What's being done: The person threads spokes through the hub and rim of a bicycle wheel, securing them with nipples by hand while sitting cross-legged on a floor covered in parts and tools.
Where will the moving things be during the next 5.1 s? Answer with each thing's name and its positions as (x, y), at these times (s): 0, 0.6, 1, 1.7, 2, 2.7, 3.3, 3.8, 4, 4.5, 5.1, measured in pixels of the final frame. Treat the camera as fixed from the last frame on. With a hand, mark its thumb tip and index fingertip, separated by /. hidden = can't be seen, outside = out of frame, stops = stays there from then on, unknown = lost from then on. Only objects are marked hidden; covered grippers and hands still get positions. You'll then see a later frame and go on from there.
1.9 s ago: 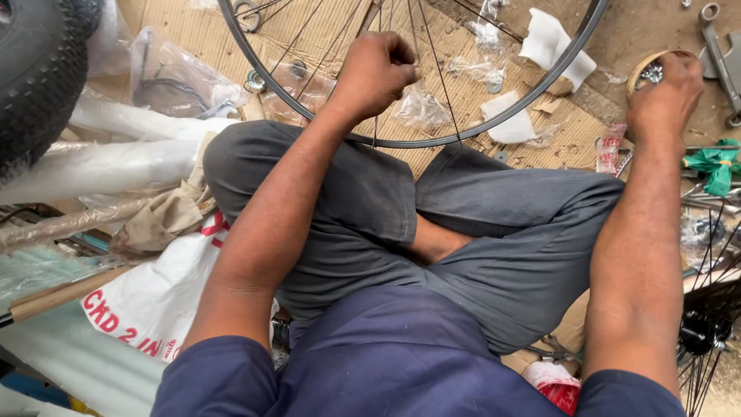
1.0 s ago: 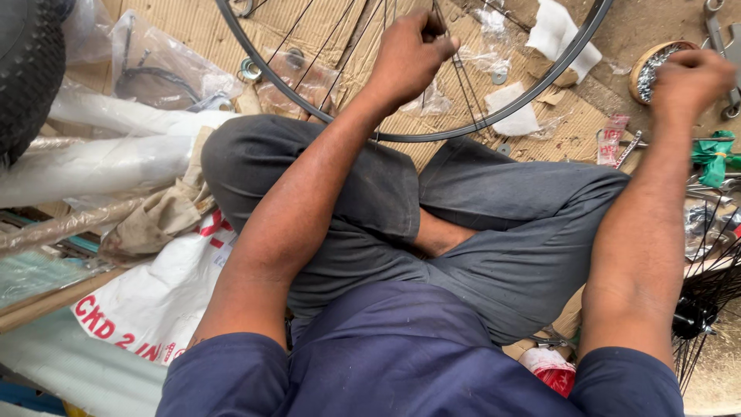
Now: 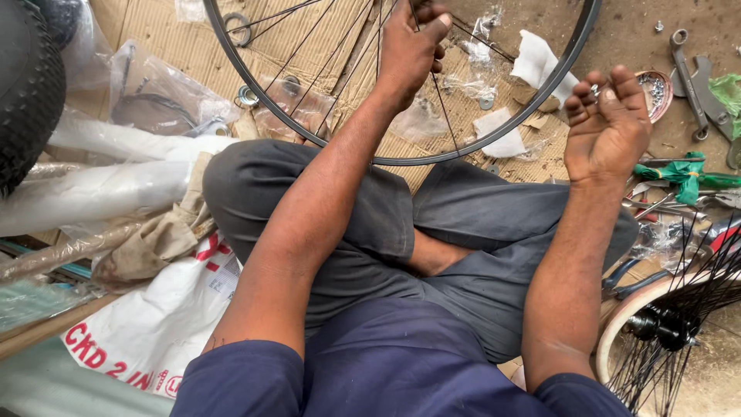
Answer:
bicycle wheel with grey rim and black spokes: (402, 49) (400, 65) (403, 83) (398, 86) (398, 85) (396, 90) (393, 85) (392, 86) (393, 82) (391, 90) (388, 84)
handful of small silver spoke nipples: (594, 93) (502, 173) (496, 167) (511, 167) (530, 171) (498, 174) (472, 181) (453, 186) stops
left hand: (445, 21)/(438, 9) (452, 43)/(450, 64) (435, 136)/(425, 136) (469, 117)/(460, 118) (473, 134)/(459, 131) (473, 144)/(458, 143) (471, 131)/(458, 133) (472, 133)/(458, 132) (470, 133)/(458, 135) stops
right hand: (616, 89)/(618, 73) (510, 156)/(500, 157) (507, 145)/(499, 155) (520, 146)/(524, 139) (551, 155)/(551, 147) (514, 154)/(516, 150) (463, 173)/(467, 169) (473, 160)/(459, 153) (473, 167)/(468, 155) (479, 163)/(465, 157) (469, 162)/(466, 149)

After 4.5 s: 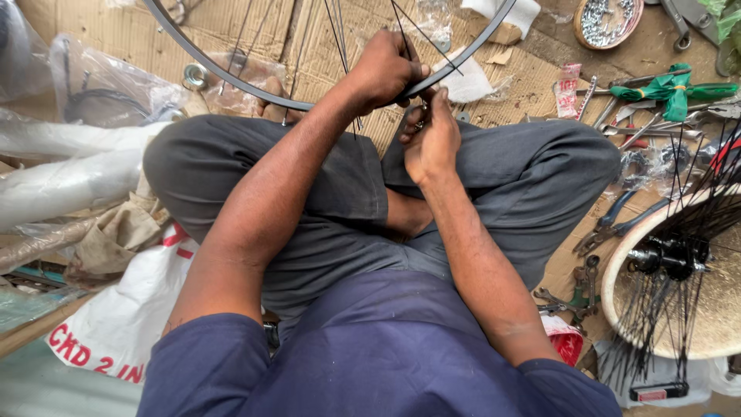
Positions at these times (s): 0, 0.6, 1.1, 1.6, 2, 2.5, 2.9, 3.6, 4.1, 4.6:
handful of small silver spoke nipples: (419, 124) (419, 122) (419, 123) (433, 118) (466, 111) (456, 114) (443, 103) hidden hidden hidden
left hand: (428, 65)/(415, 71) (427, 66)/(414, 75) (425, 67)/(411, 74) (392, 62)/(386, 60) (367, 64)/(347, 65) (401, 88)/(391, 82) (398, 87)/(395, 85) (409, 77)/(397, 77) (417, 75)/(405, 74) (417, 75)/(405, 80)
right hand: (440, 95)/(426, 92) (430, 97)/(426, 84) (436, 95)/(427, 89) (441, 99)/(446, 84) (486, 93)/(478, 82) (476, 90)/(465, 80) (461, 75)/(455, 75) (450, 82)/(447, 86) (450, 80)/(450, 83) (453, 83)/(454, 84)

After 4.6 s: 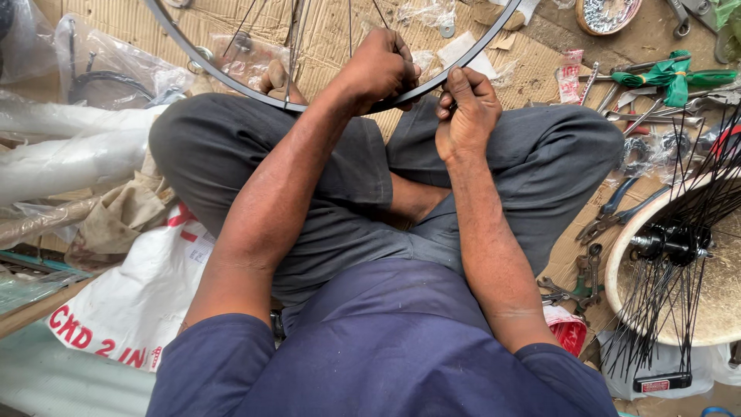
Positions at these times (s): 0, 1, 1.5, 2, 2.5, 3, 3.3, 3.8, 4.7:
bicycle wheel with grey rim and black spokes: (333, 32) (336, 33) (338, 33) (335, 36) (337, 37) (334, 38) (334, 37) (339, 35) (362, 36)
left hand: (421, 64)/(409, 68) (422, 69)/(410, 77) (425, 61)/(415, 68) (426, 57)/(418, 68) (424, 56)/(418, 69) (426, 57)/(417, 68) (430, 62)/(418, 75) (430, 53)/(417, 75) (439, 41)/(423, 39)
right hand: (458, 72)/(459, 74) (458, 74)/(457, 79) (463, 72)/(462, 77) (466, 72)/(465, 73) (465, 71)/(464, 74) (465, 71)/(464, 73) (466, 70)/(465, 72) (453, 83)/(453, 77) (448, 91)/(447, 84)

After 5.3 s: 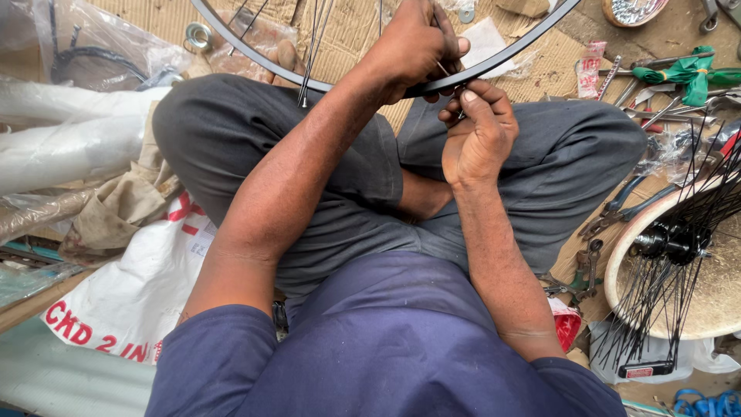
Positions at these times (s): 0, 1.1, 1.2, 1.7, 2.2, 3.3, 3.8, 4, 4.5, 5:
bicycle wheel with grey rim and black spokes: (380, 25) (384, 27) (382, 27) (374, 26) (374, 29) (376, 7) (376, 7) (367, 1) outside outside
handful of small silver spoke nipples: (459, 116) (458, 120) (458, 121) (452, 120) hidden (447, 119) (440, 123) (442, 122) hidden hidden
left hand: (467, 37)/(452, 56) (466, 39)/(452, 46) (463, 40)/(449, 47) (456, 49)/(439, 49) (454, 49)/(440, 59) (452, 55)/(435, 58) (439, 58)/(426, 64) (417, 50)/(413, 55) (369, 46)/(360, 39) outside
right hand: (470, 95)/(471, 88) (468, 91)/(475, 79) (470, 87)/(482, 73) (460, 92)/(480, 70) (467, 86)/(457, 76) (461, 91)/(459, 79) (452, 101)/(448, 85) (469, 95)/(456, 94) (493, 78)/(521, 58) outside

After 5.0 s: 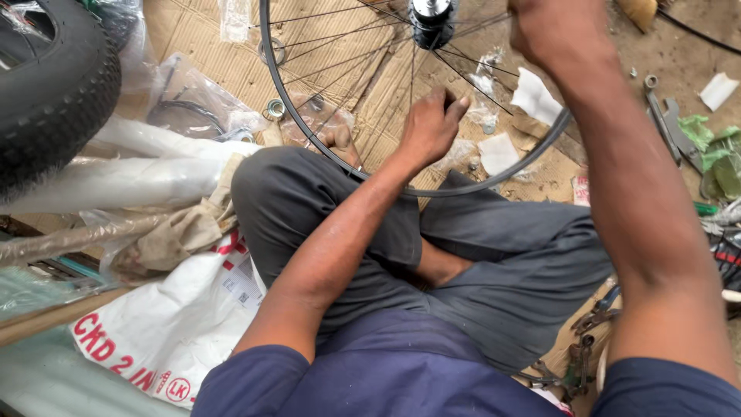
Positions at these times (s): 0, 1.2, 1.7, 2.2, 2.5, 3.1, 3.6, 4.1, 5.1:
bicycle wheel with grey rim and black spokes: (426, 58) (464, 48) (445, 74) (459, 92) (418, 91) (422, 98) (430, 105) (421, 105) (416, 112)
handful of small silver spoke nipples: hidden hidden hidden (482, 238) (486, 229) (495, 211) hidden hidden hidden
left hand: (463, 101)/(450, 104) (482, 90)/(465, 75) (480, 132)/(475, 136) (477, 199)/(470, 196) (489, 170)/(480, 165) (497, 149)/(485, 159) (491, 160)/(479, 168) (498, 152)/(486, 152) (498, 149)/(487, 149)
right hand: (528, 33)/(523, 29) (560, 15)/(556, 20) (470, 231)/(466, 229) (512, 217)/(499, 220) (562, 160)/(546, 169) (506, 195)/(505, 187) (501, 189)/(503, 187) (493, 191)/(505, 190) (485, 181)/(494, 184)

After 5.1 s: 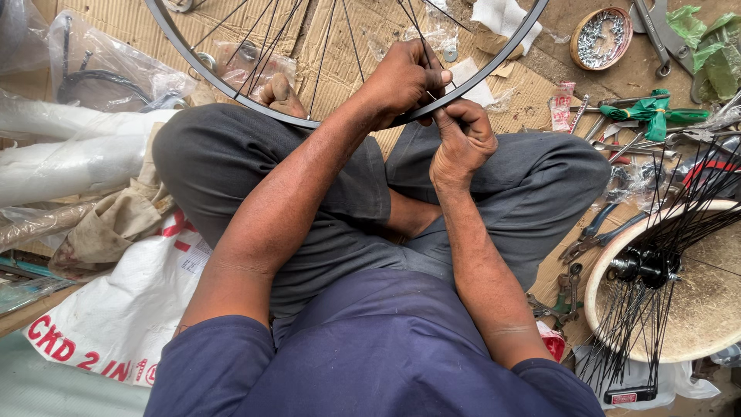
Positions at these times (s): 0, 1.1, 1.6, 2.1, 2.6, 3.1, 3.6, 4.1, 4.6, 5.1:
bicycle wheel with grey rim and black spokes: (347, 37) (344, 39) (357, 17) (356, 22) (354, 20) (351, 21) (359, 26) (362, 19) (342, 32) (352, 23)
left hand: (447, 68)/(436, 71) (437, 67)/(429, 63) (455, 84)/(437, 86) (455, 80)/(439, 87) (459, 81)/(439, 85) (459, 76)/(440, 82) (448, 59)/(438, 64) (458, 76)/(444, 82) (425, 101)/(403, 113) (403, 86)/(378, 69)
right hand: (440, 109)/(449, 110) (441, 105)/(454, 105) (447, 103)/(462, 106) (450, 102)/(462, 105) (453, 103)/(461, 105) (453, 102)/(463, 104) (453, 103)/(464, 105) (460, 100)/(466, 101) (508, 100)/(501, 91) (510, 48)/(508, 42)

